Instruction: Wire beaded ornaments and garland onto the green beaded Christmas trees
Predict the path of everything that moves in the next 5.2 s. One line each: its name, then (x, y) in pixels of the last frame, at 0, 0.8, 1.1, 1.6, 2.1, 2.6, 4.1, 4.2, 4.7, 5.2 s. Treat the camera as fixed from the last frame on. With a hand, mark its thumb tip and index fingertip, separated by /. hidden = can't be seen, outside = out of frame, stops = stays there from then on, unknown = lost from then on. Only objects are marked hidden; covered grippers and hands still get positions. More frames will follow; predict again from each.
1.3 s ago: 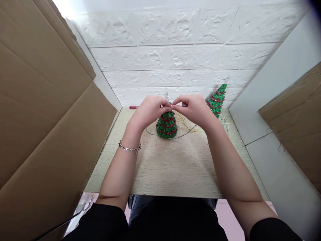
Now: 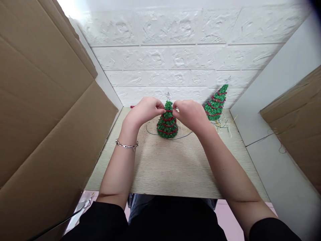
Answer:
thin dark green wire: (184, 136) (185, 139) (185, 138) (186, 140) (184, 134) (189, 141) (181, 139) (181, 139) (184, 135) (186, 131)
left hand: (163, 111)/(161, 116) (163, 111)/(161, 117) (165, 110)/(161, 116) (166, 110)/(163, 113) (166, 110)/(163, 114) (165, 111)/(163, 114) (165, 111)/(162, 115) (165, 111)/(162, 115) (169, 111)/(170, 112) (168, 108)/(170, 115)
right hand: (176, 109)/(175, 111) (177, 111)/(170, 117) (177, 109)/(169, 104) (176, 111)/(173, 105) (179, 107)/(175, 110) (181, 109)/(177, 113) (173, 109)/(171, 113) (173, 109)/(171, 114) (179, 107)/(173, 107) (175, 111)/(173, 105)

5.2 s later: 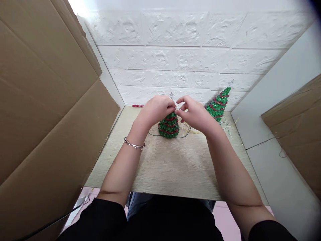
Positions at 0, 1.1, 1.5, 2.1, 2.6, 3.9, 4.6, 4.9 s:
thin dark green wire: (188, 132) (188, 126) (188, 127) (188, 125) (197, 122) (185, 120) (193, 113) (187, 105)
left hand: (171, 108)/(172, 115) (169, 108)/(165, 103) (173, 119)/(166, 89) (175, 124)/(170, 90) (175, 117)/(170, 82) (173, 121)/(170, 91) (173, 124)/(169, 91) (171, 122)/(167, 90)
right hand: (178, 111)/(175, 105) (184, 121)/(185, 127) (184, 117)/(183, 124) (187, 120)/(182, 125) (184, 111)/(186, 120) (183, 117)/(177, 114) (190, 115)/(192, 121) (191, 106)/(189, 110)

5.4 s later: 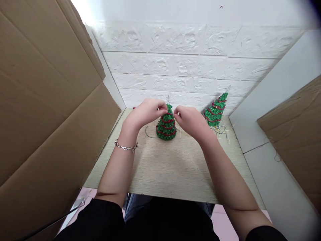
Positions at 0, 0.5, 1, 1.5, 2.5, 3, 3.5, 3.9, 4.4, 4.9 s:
thin dark green wire: (176, 115) (175, 111) (185, 108) (179, 111) (176, 110) (173, 110) (177, 110) (175, 111) (174, 109) hidden
left hand: (164, 112)/(165, 116) (167, 112)/(172, 115) (168, 112)/(169, 116) (176, 113)/(176, 115) (174, 112)/(172, 116) (175, 110)/(172, 118) (179, 110)/(178, 117) (172, 111)/(171, 116) (173, 111)/(172, 116) (165, 106)/(167, 104)
right hand: (177, 114)/(175, 117) (177, 110)/(172, 101) (194, 109)/(191, 113) (181, 111)/(179, 116) (179, 112)/(176, 116) (176, 110)/(171, 111) (178, 110)/(175, 113) (177, 111)/(174, 114) (176, 111)/(174, 111) (171, 110)/(177, 115)

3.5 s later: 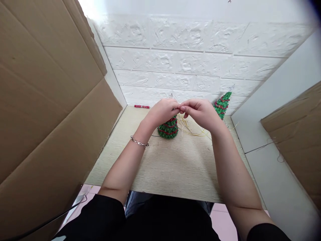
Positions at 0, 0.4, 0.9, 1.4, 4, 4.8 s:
green beaded Christmas tree with red garland: (168, 125) (168, 125) (168, 125) (168, 125) (166, 106) (150, 86)
left hand: (182, 108)/(180, 116) (175, 109)/(173, 114) (176, 109)/(175, 114) (168, 104)/(170, 102) (171, 112)/(169, 98) (141, 68)/(150, 75)
right hand: (181, 108)/(178, 112) (180, 109)/(177, 112) (178, 109)/(176, 110) (174, 108)/(179, 113) unknown

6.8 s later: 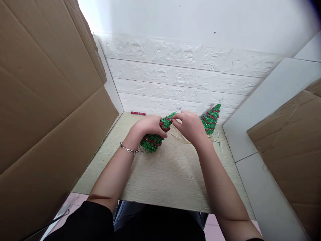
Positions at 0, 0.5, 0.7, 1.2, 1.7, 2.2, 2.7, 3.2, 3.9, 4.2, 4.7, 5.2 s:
green beaded Christmas tree with red garland: (157, 134) (156, 133) (158, 132) (158, 137) (155, 138) (159, 129) (160, 124) (164, 121) (163, 117) (164, 120) stops
short gold wire: (172, 120) (176, 117) (177, 118) (166, 122) (162, 118) (163, 120) (164, 118) (169, 114) (179, 110) (179, 116) (180, 114) (179, 113)
left hand: (168, 138)/(162, 128) (164, 136)/(163, 127) (162, 137)/(166, 127) (151, 145)/(169, 130) (142, 145)/(168, 133) (151, 129)/(170, 118) (156, 123)/(167, 117) (166, 121)/(169, 112) (168, 115)/(167, 108) (170, 119)/(168, 112) stops
right hand: (174, 119)/(172, 122) (181, 118)/(176, 119) (183, 118)/(179, 121) (169, 122)/(166, 126) (163, 118)/(161, 121) (164, 120)/(163, 125) (166, 118)/(163, 122) (170, 115)/(169, 118) (182, 111)/(179, 110) (183, 115)/(182, 119) (186, 118)/(182, 113) (185, 112)/(179, 114)

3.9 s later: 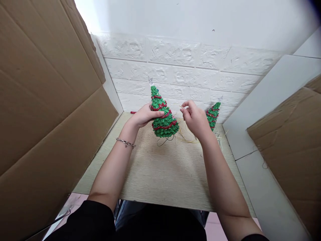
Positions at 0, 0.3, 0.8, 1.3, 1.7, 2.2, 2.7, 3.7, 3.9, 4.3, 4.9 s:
green beaded Christmas tree with red garland: (162, 116) (163, 119) (164, 118) (165, 119) (164, 119) (164, 120) (165, 120) (164, 124) (164, 124) (163, 121) (163, 116)
short gold wire: (178, 109) (178, 115) (180, 113) (179, 112) (177, 112) (175, 112) (173, 114) (172, 117) (172, 117) hidden hidden
left hand: (167, 114)/(166, 108) (169, 119)/(167, 111) (170, 118)/(167, 110) (171, 120)/(168, 111) (171, 120)/(168, 111) (171, 121)/(169, 111) (171, 122)/(169, 111) (169, 126)/(169, 116) (169, 126)/(169, 116) (167, 122)/(167, 114) (169, 111)/(164, 109)
right hand: (182, 110)/(179, 109) (183, 114)/(182, 118) (185, 117)/(182, 111) (184, 111)/(178, 113) (182, 111)/(179, 108) (175, 114)/(175, 107) (172, 111)/(175, 116) (169, 115)/(176, 123) (166, 118)/(175, 125) (176, 102)/(175, 117) (180, 113)/(173, 115)

